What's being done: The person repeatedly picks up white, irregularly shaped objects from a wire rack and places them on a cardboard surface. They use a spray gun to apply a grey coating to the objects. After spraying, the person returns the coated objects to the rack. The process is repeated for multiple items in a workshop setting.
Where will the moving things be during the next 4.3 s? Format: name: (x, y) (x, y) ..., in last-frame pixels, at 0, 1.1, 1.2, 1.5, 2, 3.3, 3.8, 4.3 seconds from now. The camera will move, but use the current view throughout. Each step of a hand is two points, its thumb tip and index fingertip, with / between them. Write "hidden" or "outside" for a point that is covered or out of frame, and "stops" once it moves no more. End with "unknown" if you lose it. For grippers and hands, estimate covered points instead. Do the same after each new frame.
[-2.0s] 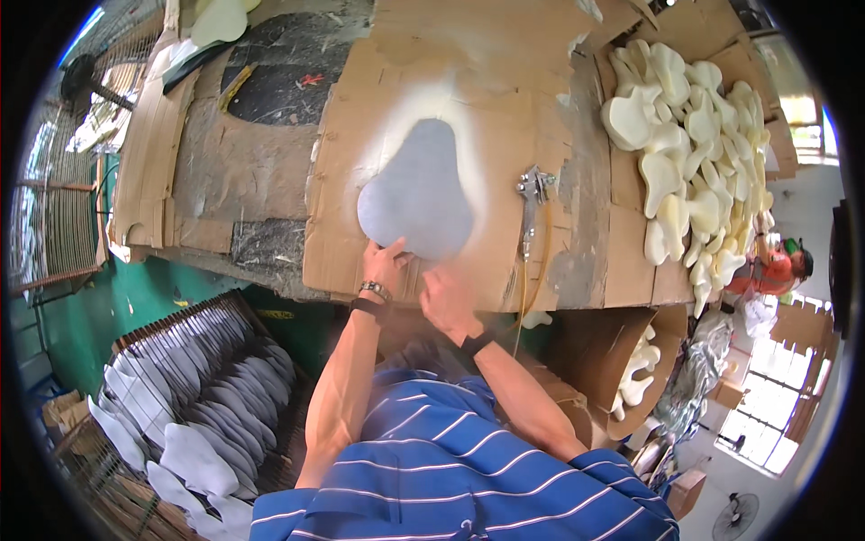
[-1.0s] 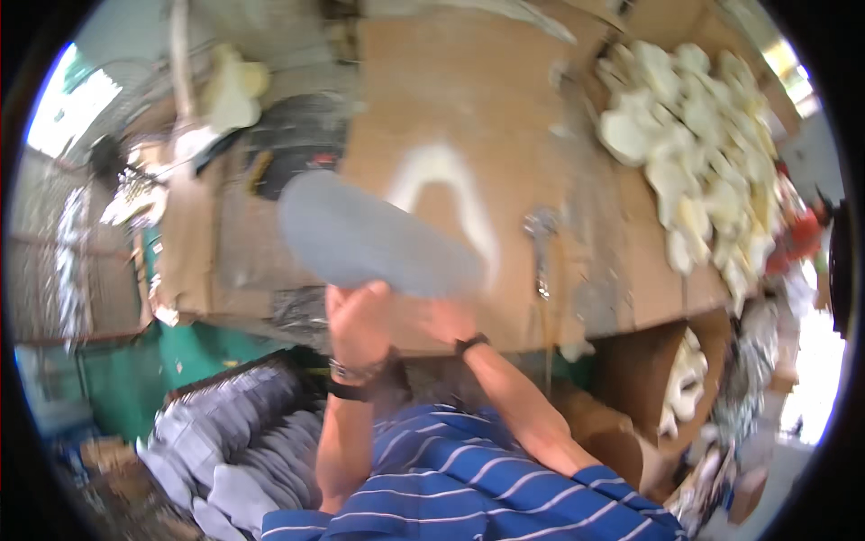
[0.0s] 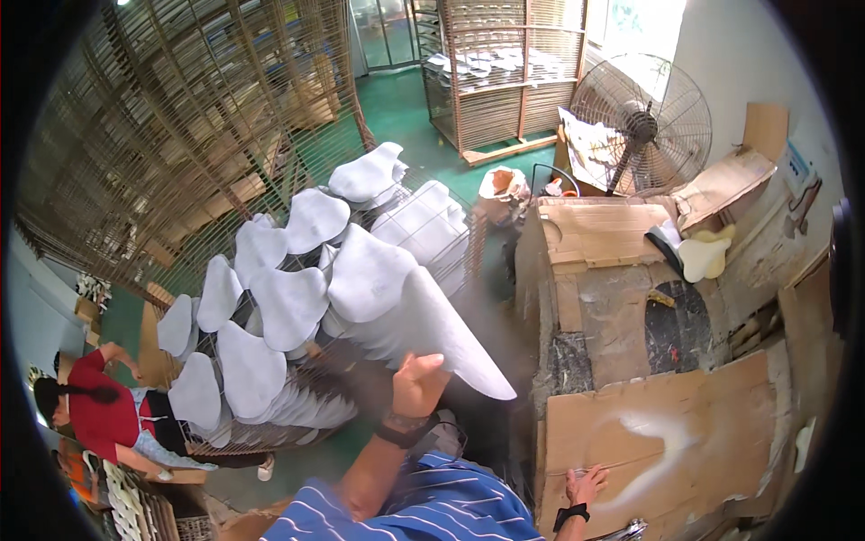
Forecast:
grey saddle-shaped fabric cover: (435, 331) (431, 214) (428, 213) stops
left hand: (436, 354)/(442, 342) (411, 236)/(385, 228) (408, 236)/(381, 226) (395, 235)/(387, 217) (385, 244)/(379, 232) unknown
right hand: (569, 474)/(601, 468) (525, 423)/(542, 417) (524, 421)/(541, 415) (523, 384)/(535, 376) (524, 369)/(534, 361) (510, 350)/(515, 341) (510, 351)/(514, 342) (483, 316)/(489, 300)

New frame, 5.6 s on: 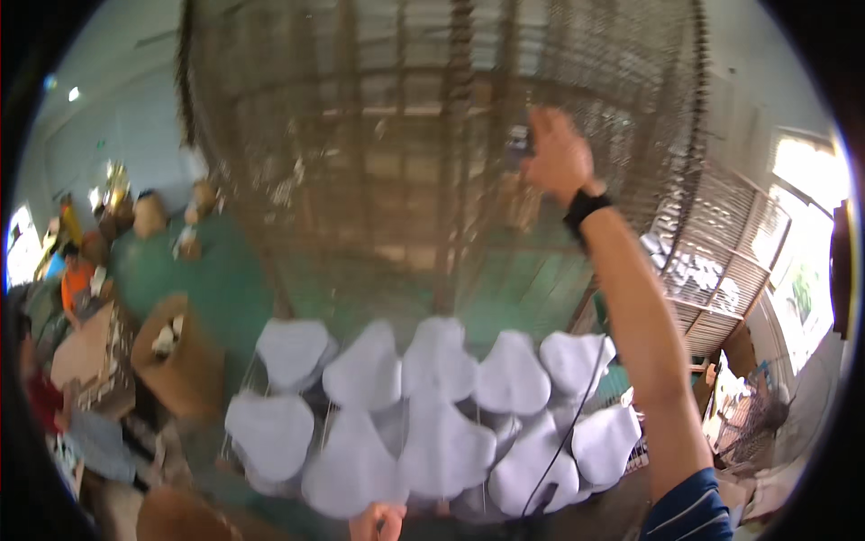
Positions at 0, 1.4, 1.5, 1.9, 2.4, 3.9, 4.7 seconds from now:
hinged wire rack shelf: (439, 162) (433, 430) (435, 428) hidden hidden hidden hidden
left hand: (400, 516)/(401, 508) outside/(434, 540) outside/(436, 534) (416, 500)/(474, 505) (460, 505)/(514, 519) unknown
right hand: (537, 155)/(538, 113) (489, 540)/(501, 506) outside/(501, 507) (490, 532)/(501, 513) outside unknown

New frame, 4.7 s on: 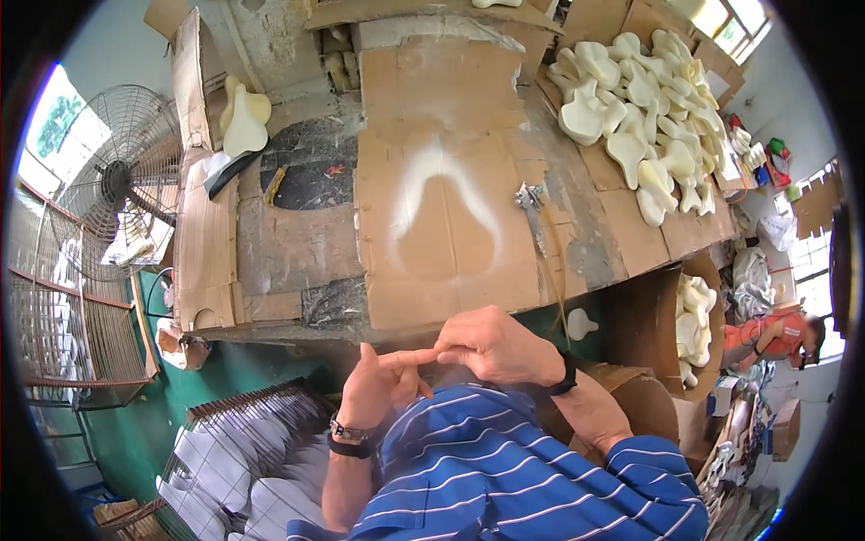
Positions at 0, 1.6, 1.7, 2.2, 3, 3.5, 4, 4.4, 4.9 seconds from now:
left hand: (352, 343)/(434, 356) (374, 315)/(455, 315) (377, 318)/(455, 319) (367, 302)/(426, 271) (379, 302)/(443, 287) (385, 301)/(442, 288) (388, 296)/(442, 284) (389, 293)/(447, 282) (386, 293)/(453, 284)
right hand: (444, 361)/(447, 351) (470, 316)/(466, 320) (472, 318)/(474, 325) (481, 300)/(478, 300) (498, 298)/(493, 316) (484, 299)/(482, 303) (498, 285)/(485, 287) (495, 287)/(486, 305) (484, 294)/(479, 299)

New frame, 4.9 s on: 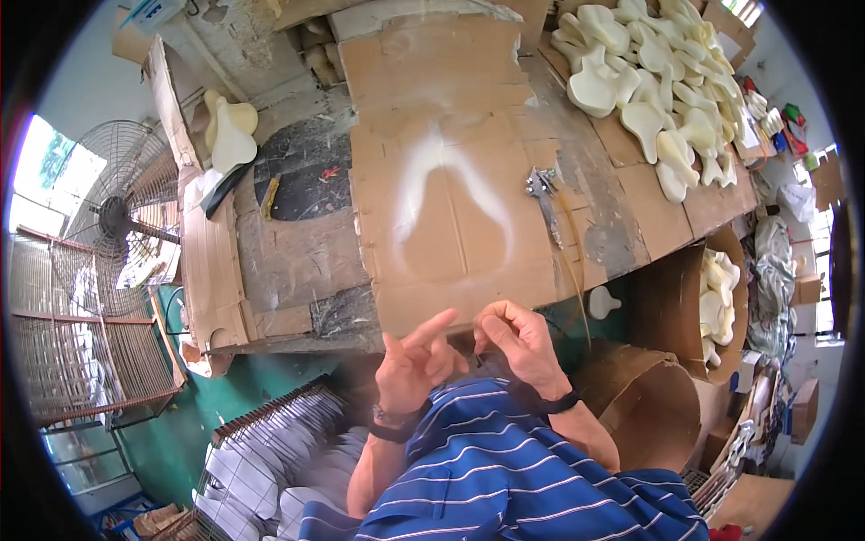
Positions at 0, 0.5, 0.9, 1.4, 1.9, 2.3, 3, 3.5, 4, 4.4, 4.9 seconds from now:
left hand: (375, 332)/(450, 311) (376, 331)/(444, 310) (366, 332)/(423, 308) (375, 321)/(426, 294) (375, 315)/(433, 290) (376, 316)/(463, 298) (399, 390)/(434, 312) (437, 393)/(421, 314) (396, 426)/(340, 355) (349, 437)/(298, 390) (326, 473)/(293, 427)
right hand: (484, 322)/(479, 327) (503, 305)/(492, 316) (523, 258)/(525, 263) (504, 259)/(516, 260) (526, 276)/(522, 275) (478, 312)/(484, 284) (445, 378)/(445, 366) (433, 392)/(429, 386) (394, 400)/(394, 398) (344, 397)/(363, 398) (333, 456)/(331, 452)

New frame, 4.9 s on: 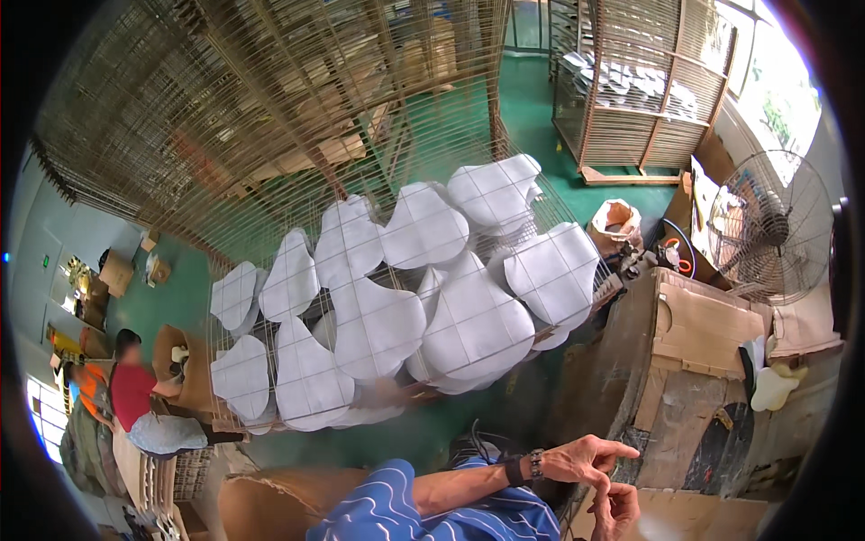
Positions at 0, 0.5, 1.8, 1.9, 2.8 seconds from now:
left hand: (608, 493)/(635, 454) (604, 422)/(614, 423) (597, 481)/(587, 484) (591, 478)/(582, 481) (531, 391)/(532, 377)
right hand: (606, 492)/(607, 490) (568, 491)/(563, 495) outside outside (602, 485)/(634, 472)

